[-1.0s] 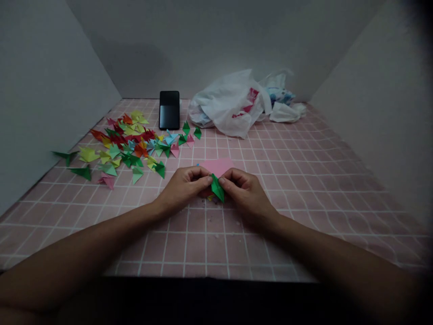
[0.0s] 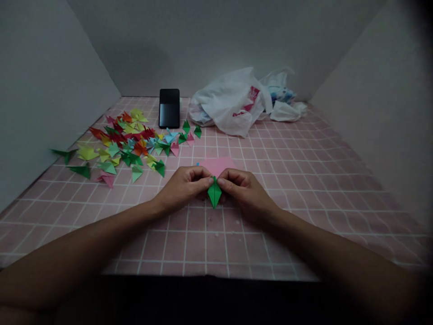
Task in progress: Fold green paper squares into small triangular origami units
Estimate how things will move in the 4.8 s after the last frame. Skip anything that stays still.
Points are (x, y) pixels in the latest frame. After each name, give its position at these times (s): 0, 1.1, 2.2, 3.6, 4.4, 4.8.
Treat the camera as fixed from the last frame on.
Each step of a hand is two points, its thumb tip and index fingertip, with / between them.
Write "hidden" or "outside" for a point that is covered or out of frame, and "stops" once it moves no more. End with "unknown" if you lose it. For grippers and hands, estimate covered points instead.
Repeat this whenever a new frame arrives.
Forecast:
left hand: (217, 180)/(213, 186) (216, 183)/(212, 188) (217, 182)/(214, 187) (220, 193)/(211, 192) (218, 185)/(212, 185) (215, 181)/(211, 184)

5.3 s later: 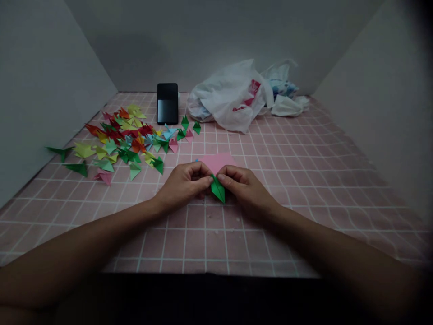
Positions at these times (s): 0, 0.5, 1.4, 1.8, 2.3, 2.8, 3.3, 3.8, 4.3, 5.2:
green folded origami paper: (217, 189) (217, 189) (216, 191) (218, 191) (215, 189) (214, 190) (216, 187) (213, 180) (213, 179) (215, 199)
left hand: (215, 180)/(211, 182) (217, 179)/(213, 181) (215, 179)/(213, 182) (218, 176)/(214, 182) (214, 173)/(210, 182) (218, 175)/(209, 185) (218, 180)/(213, 181) (215, 175)/(207, 176) (218, 177)/(212, 181) (215, 201)/(215, 201)

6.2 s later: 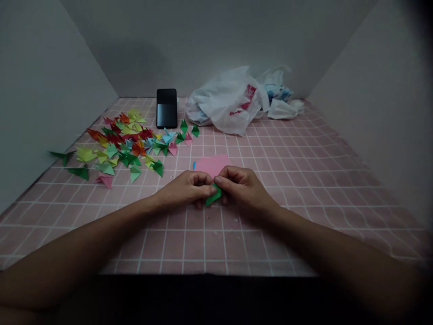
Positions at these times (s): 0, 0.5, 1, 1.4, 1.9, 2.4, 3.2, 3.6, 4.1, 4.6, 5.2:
green folded origami paper: (214, 194) (217, 176) (213, 172) (214, 171) (213, 174) (210, 173) (210, 178) (212, 183) (212, 180) (211, 177) (215, 175)
left hand: (219, 192)/(211, 196) (215, 180)/(207, 177) (207, 174)/(206, 172) (204, 172)/(207, 176) (204, 174)/(207, 176) (206, 177)/(203, 169) (215, 176)/(209, 183) (216, 174)/(209, 185) (216, 176)/(209, 181) (214, 174)/(206, 165) (216, 179)/(213, 172)
right hand: (212, 177)/(220, 188) (222, 166)/(225, 175) (217, 172)/(220, 174) (215, 178)/(219, 177) (216, 174)/(222, 173) (215, 175)/(221, 172) (209, 183)/(217, 189) (211, 181)/(218, 190) (214, 176)/(217, 185) (215, 174)/(216, 183) (218, 172)/(219, 180)

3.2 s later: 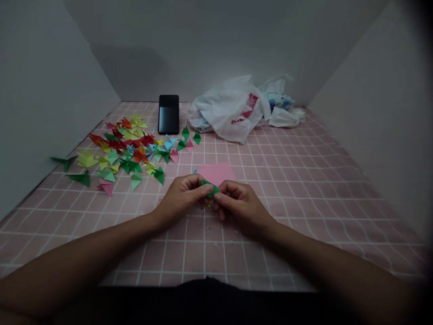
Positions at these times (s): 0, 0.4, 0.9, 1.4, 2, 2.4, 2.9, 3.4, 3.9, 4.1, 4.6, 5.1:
left hand: (216, 188)/(211, 194) (218, 186)/(210, 196) (217, 188)/(210, 192) (215, 186)/(208, 176) (218, 191)/(214, 183) (218, 190)/(212, 187) (217, 191)/(211, 190) (215, 189)/(212, 188) (214, 195)/(214, 192) (217, 192)/(210, 184) (210, 189)/(210, 191) (215, 186)/(208, 190)
right hand: (211, 195)/(219, 201) (212, 194)/(219, 201) (216, 187)/(218, 196) (217, 187)/(217, 195) (219, 184)/(220, 191) (217, 186)/(220, 193) (218, 186)/(220, 193) (216, 187)/(219, 194) (215, 192)/(216, 192) (214, 193)/(216, 194) (217, 192)/(219, 192) (217, 188)/(222, 194)

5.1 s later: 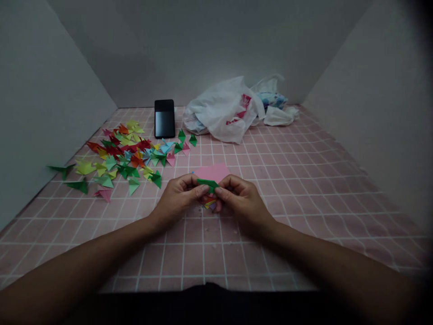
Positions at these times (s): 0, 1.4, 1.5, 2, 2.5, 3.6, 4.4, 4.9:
left hand: (211, 187)/(205, 192) (213, 191)/(208, 190) (214, 191)/(209, 191) (214, 193)/(208, 191) (210, 185)/(205, 189) (211, 189)/(208, 186) (209, 186)/(204, 181) (213, 186)/(214, 189)
right hand: (213, 189)/(219, 194) (212, 192)/(217, 200) (213, 189)/(216, 199) (212, 190)/(217, 194) (213, 191)/(213, 181) (216, 186)/(215, 193) (211, 194)/(206, 188) (216, 187)/(216, 190)

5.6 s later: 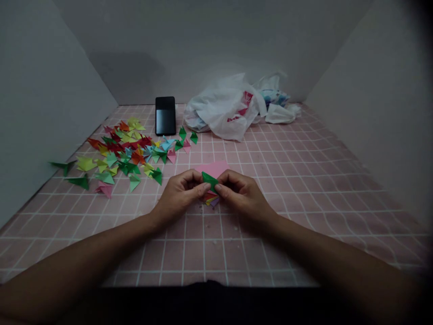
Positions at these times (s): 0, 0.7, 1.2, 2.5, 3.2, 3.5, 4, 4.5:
right hand: (213, 187)/(219, 192) (218, 179)/(213, 194) (216, 185)/(214, 193) (210, 192)/(216, 190) (214, 181)/(215, 189) (215, 181)/(218, 188) (214, 183)/(217, 191) (211, 190)/(213, 192)

